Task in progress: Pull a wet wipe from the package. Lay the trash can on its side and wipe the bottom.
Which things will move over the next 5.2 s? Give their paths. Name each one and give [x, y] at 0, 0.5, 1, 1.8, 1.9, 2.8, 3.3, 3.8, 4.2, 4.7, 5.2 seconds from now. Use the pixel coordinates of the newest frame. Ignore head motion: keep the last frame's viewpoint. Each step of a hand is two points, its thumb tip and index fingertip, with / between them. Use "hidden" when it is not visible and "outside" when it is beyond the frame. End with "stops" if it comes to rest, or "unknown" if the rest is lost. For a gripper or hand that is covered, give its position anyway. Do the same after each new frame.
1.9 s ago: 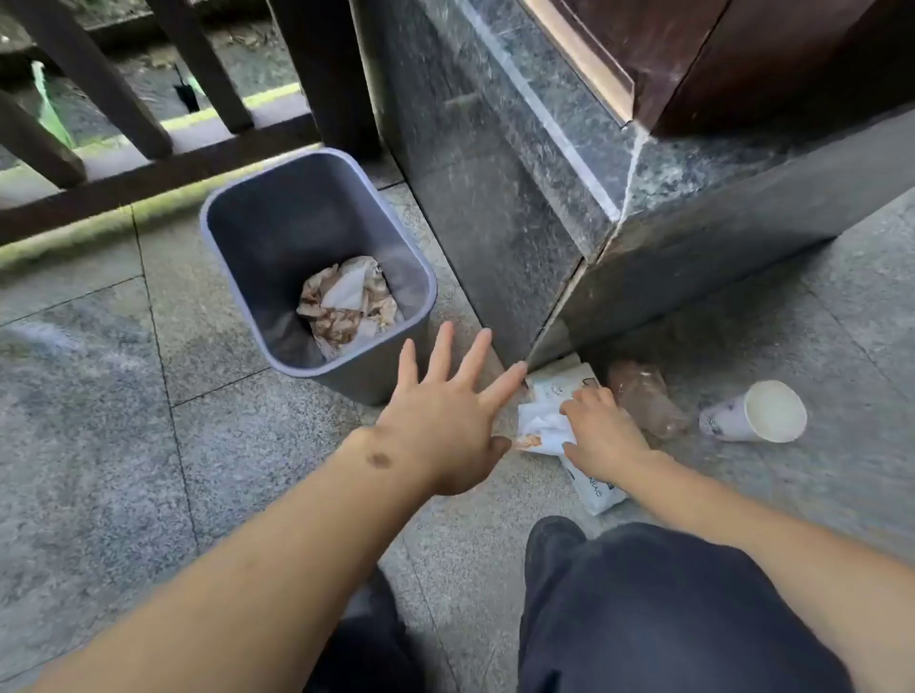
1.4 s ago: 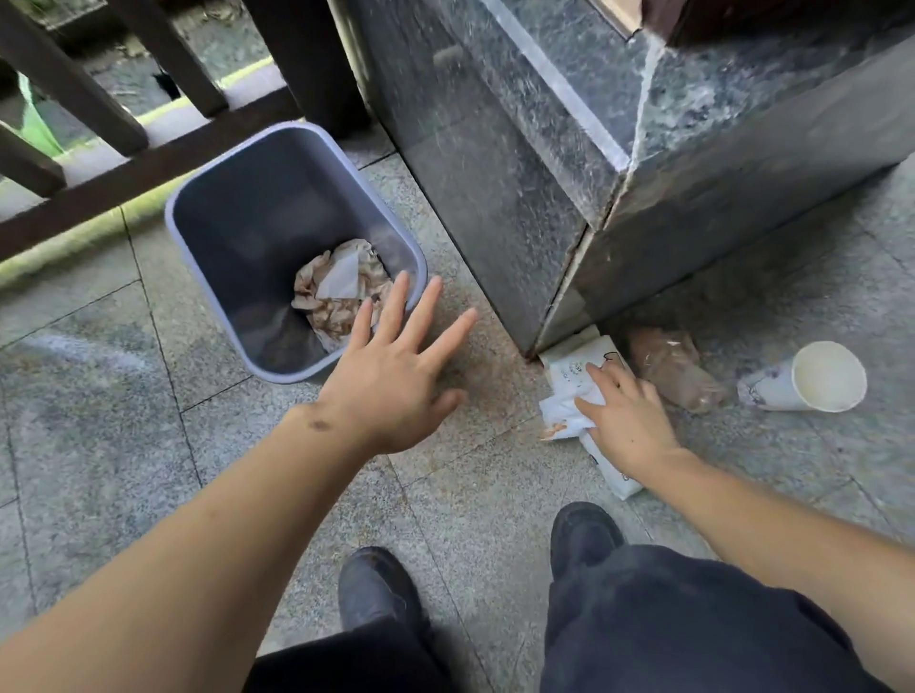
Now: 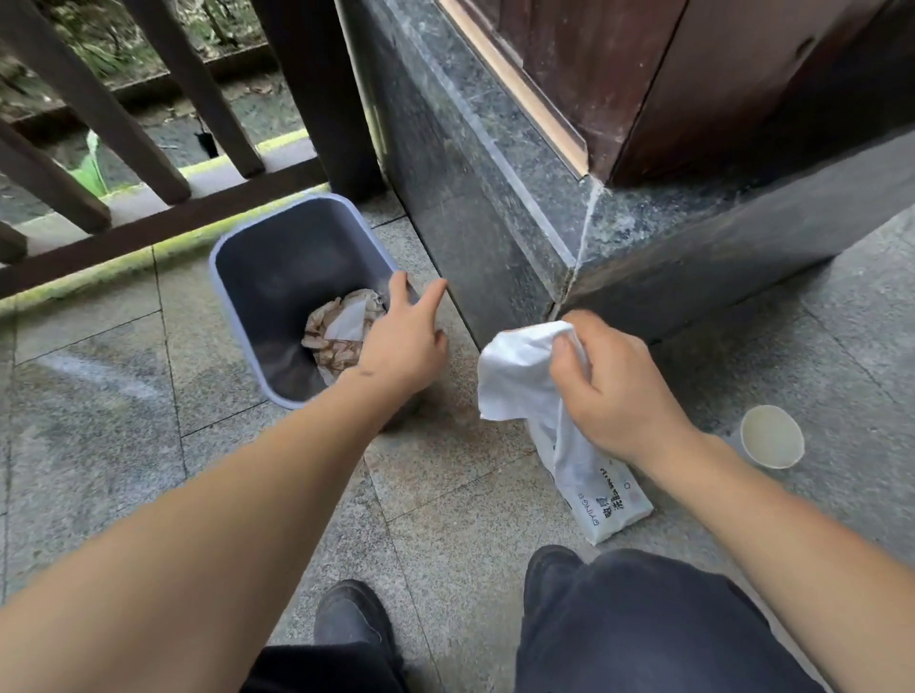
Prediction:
gray plastic trash can: [307, 300] [313, 305] [289, 382] [379, 517] [378, 516] [361, 486] [359, 493] [363, 489] stops
white wet wipe: [532, 386] [504, 373] [500, 380] [421, 398] [420, 406] [374, 419] [353, 430] [371, 447] [357, 438] [387, 458] [411, 417]
left hand: [437, 329]/[443, 278] [410, 346]/[431, 282] [301, 360]/[294, 295] [332, 405]/[312, 379] [337, 401]/[315, 375] [311, 383]/[303, 362] [296, 383]/[295, 366] [301, 379]/[298, 363] [305, 379]/[296, 359] [308, 373]/[296, 352] [311, 374]/[297, 352]
right hand: [554, 337]/[574, 364] [523, 335]/[545, 361] [496, 315]/[531, 342] [439, 370]/[429, 356] [445, 388]/[435, 372] [337, 461]/[339, 398] [326, 493]/[343, 410] [369, 401]/[375, 381] [315, 484]/[372, 373] [361, 469]/[394, 382] [418, 389]/[393, 379]

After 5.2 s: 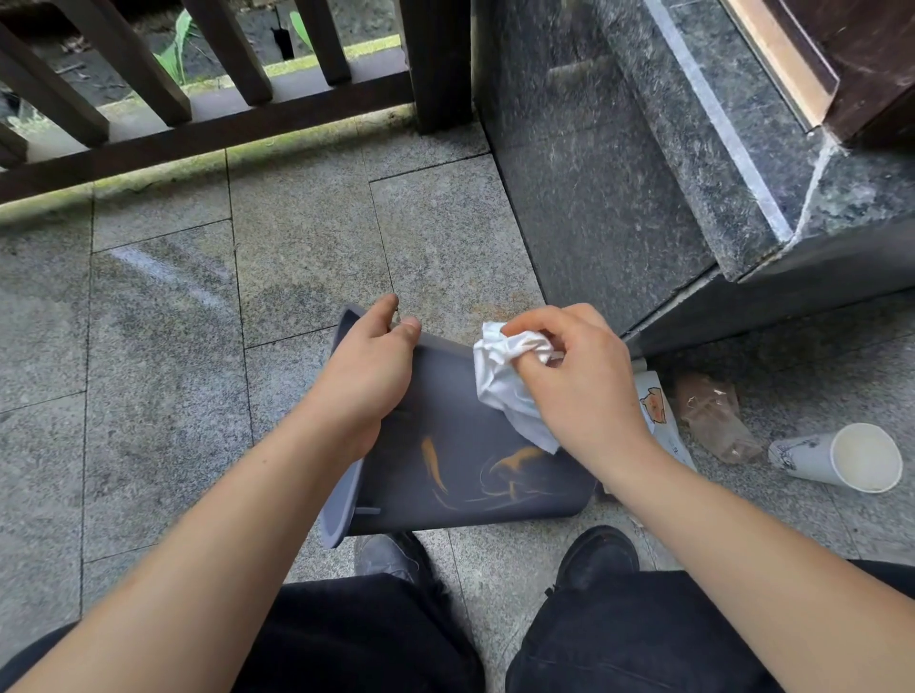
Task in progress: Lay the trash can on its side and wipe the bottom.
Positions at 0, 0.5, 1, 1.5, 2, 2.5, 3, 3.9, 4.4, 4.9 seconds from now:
gray plastic trash can: [450, 436] [450, 433] [449, 439] [448, 435] [450, 432] [449, 438] [447, 410] [442, 384] [440, 376] [442, 392]
white wet wipe: [512, 377] [487, 349] [436, 361] [496, 376] [515, 371] [455, 395] [475, 391] [466, 378] [527, 377] [510, 380]
left hand: [409, 314]/[391, 287] [411, 316]/[393, 287] [405, 324]/[406, 303] [384, 312]/[384, 298] [392, 313]/[387, 296] [400, 307]/[407, 326] [417, 328]/[408, 283] [386, 325]/[374, 276] [403, 333]/[397, 275] [384, 336]/[372, 293]
right hand: [524, 350]/[500, 334] [485, 380]/[486, 385] [438, 405]/[418, 384] [487, 399]/[484, 346] [497, 392]/[498, 360] [454, 415]/[448, 350] [506, 416]/[480, 372] [440, 417]/[447, 356] [504, 381]/[506, 366] [497, 401]/[489, 370]

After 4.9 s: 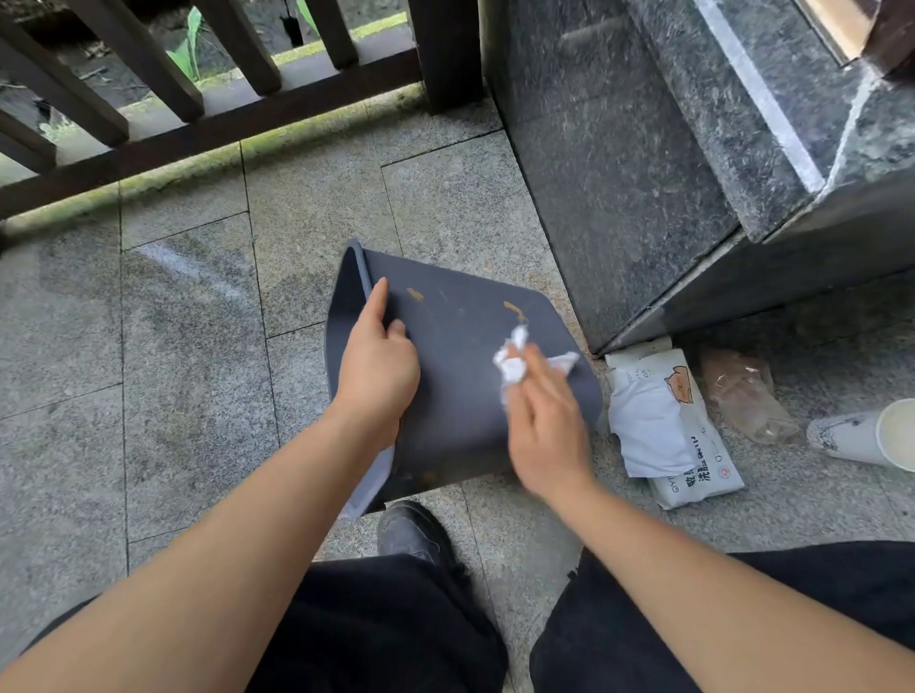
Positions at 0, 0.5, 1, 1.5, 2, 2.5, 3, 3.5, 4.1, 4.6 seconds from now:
gray plastic trash can: [455, 374] [461, 369] [455, 363] [450, 353] [452, 353] stops
white wet wipe: [523, 360] [460, 345] [579, 380] [559, 360] [567, 366] [579, 344] [566, 311] [563, 391] [477, 320] [563, 359]
left hand: [394, 319]/[381, 276] [415, 312]/[409, 278] [421, 321]/[422, 272] [433, 331]/[439, 280] [444, 333]/[450, 277] [437, 330]/[438, 275] [437, 328]/[438, 276] [449, 330]/[446, 268] [446, 318]/[433, 261] [462, 348]/[441, 261]
right hand: [510, 382]/[502, 350] [443, 395]/[433, 340] [575, 385]/[575, 378] [543, 364]/[560, 342] [557, 376]/[566, 351] [570, 355]/[579, 329] [561, 325]/[558, 298] [548, 409]/[555, 371] [452, 361]/[450, 307] [550, 377]/[552, 339]

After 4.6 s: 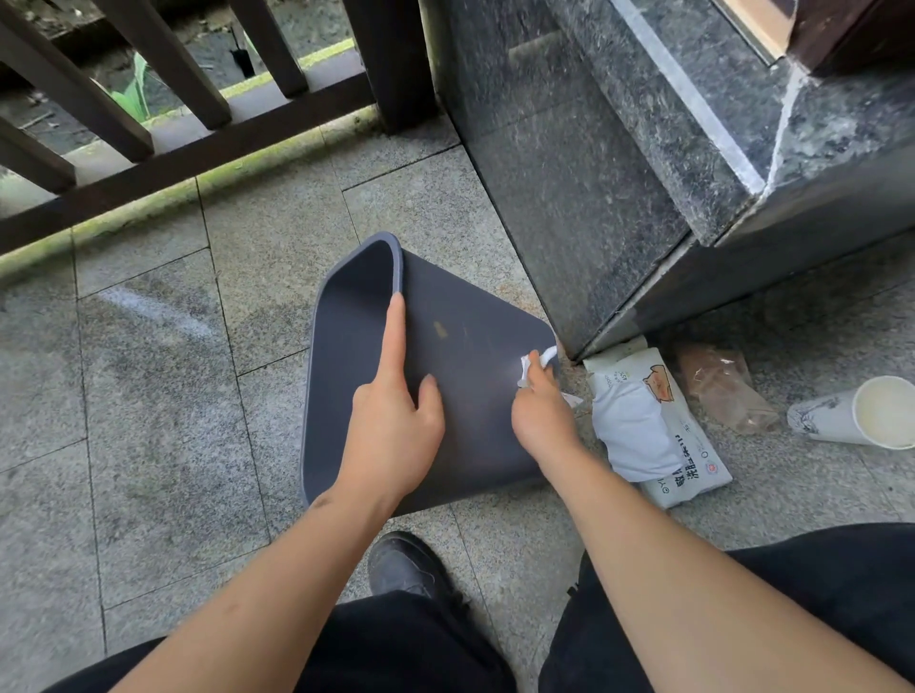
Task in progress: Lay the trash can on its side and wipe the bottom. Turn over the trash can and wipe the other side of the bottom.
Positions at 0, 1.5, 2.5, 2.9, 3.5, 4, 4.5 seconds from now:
gray plastic trash can: [426, 379] [409, 376] [449, 379] [461, 380] [432, 363] [430, 390] [394, 426]
white wet wipe: [539, 370] [461, 426] [419, 334] [528, 403] [485, 311] [549, 423] [579, 306]
left hand: [430, 374]/[397, 287] [407, 339]/[389, 287] unknown
right hand: [528, 390]/[527, 351] [425, 481]/[429, 413] [398, 362]/[394, 323] [513, 424]/[512, 379] [482, 353]/[469, 290] [568, 471]/[546, 394] [630, 342]/[584, 266]

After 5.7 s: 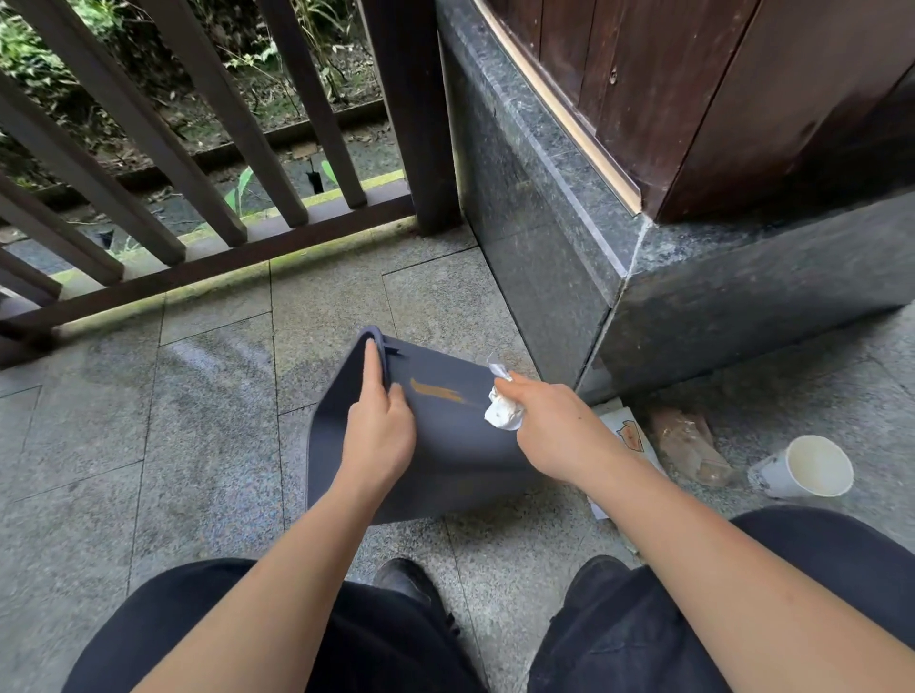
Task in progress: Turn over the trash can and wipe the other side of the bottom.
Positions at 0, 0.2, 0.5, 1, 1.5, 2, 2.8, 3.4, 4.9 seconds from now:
white wet wipe: [503, 404] [500, 411] [455, 399] [484, 419] [468, 412] [498, 378] [520, 424] [495, 385] [519, 377]
left hand: [393, 383]/[372, 332] [407, 391]/[389, 336] [426, 417]/[421, 346] [399, 400]/[390, 338] [401, 405]/[391, 344] [401, 396]/[379, 346] [390, 394]/[369, 348] [372, 382]/[365, 352] [363, 395]/[351, 351]
right hand: [533, 419]/[499, 394] [524, 430]/[493, 396] [492, 416]/[448, 371] [501, 455]/[471, 396] [481, 447]/[451, 400] [506, 388]/[492, 377] [502, 444]/[505, 404] [483, 396]/[474, 372] [508, 394]/[509, 377]

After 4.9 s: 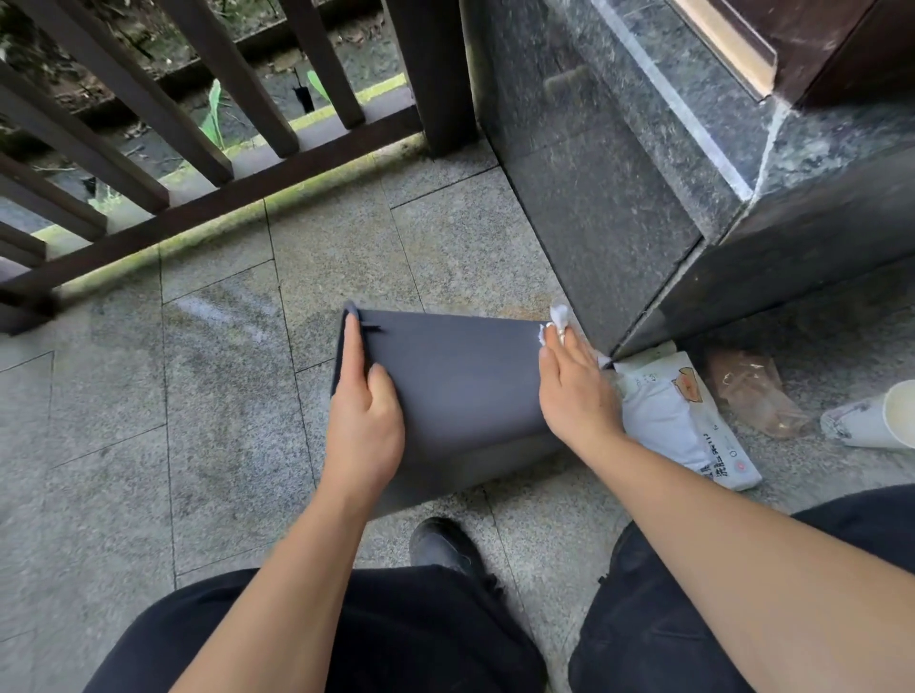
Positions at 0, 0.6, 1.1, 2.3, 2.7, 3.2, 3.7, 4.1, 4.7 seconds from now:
gray plastic trash can: [457, 403] [462, 397] hidden [464, 413] [451, 396] [441, 355] [440, 353] [440, 378] [435, 377]
white wet wipe: [560, 327] [453, 304] [491, 380] [520, 305] [520, 297] [542, 286] [538, 292] [502, 322] [461, 334]
left hand: [380, 366]/[361, 313] [416, 352]/[399, 308] unknown
right hand: [549, 350]/[548, 327] [446, 348]/[435, 301] [499, 437]/[468, 380] [532, 270]/[532, 280] [541, 259]/[546, 272] [568, 253]/[531, 258] [559, 263]/[530, 264] [520, 306]/[503, 294] [461, 391]/[449, 336]

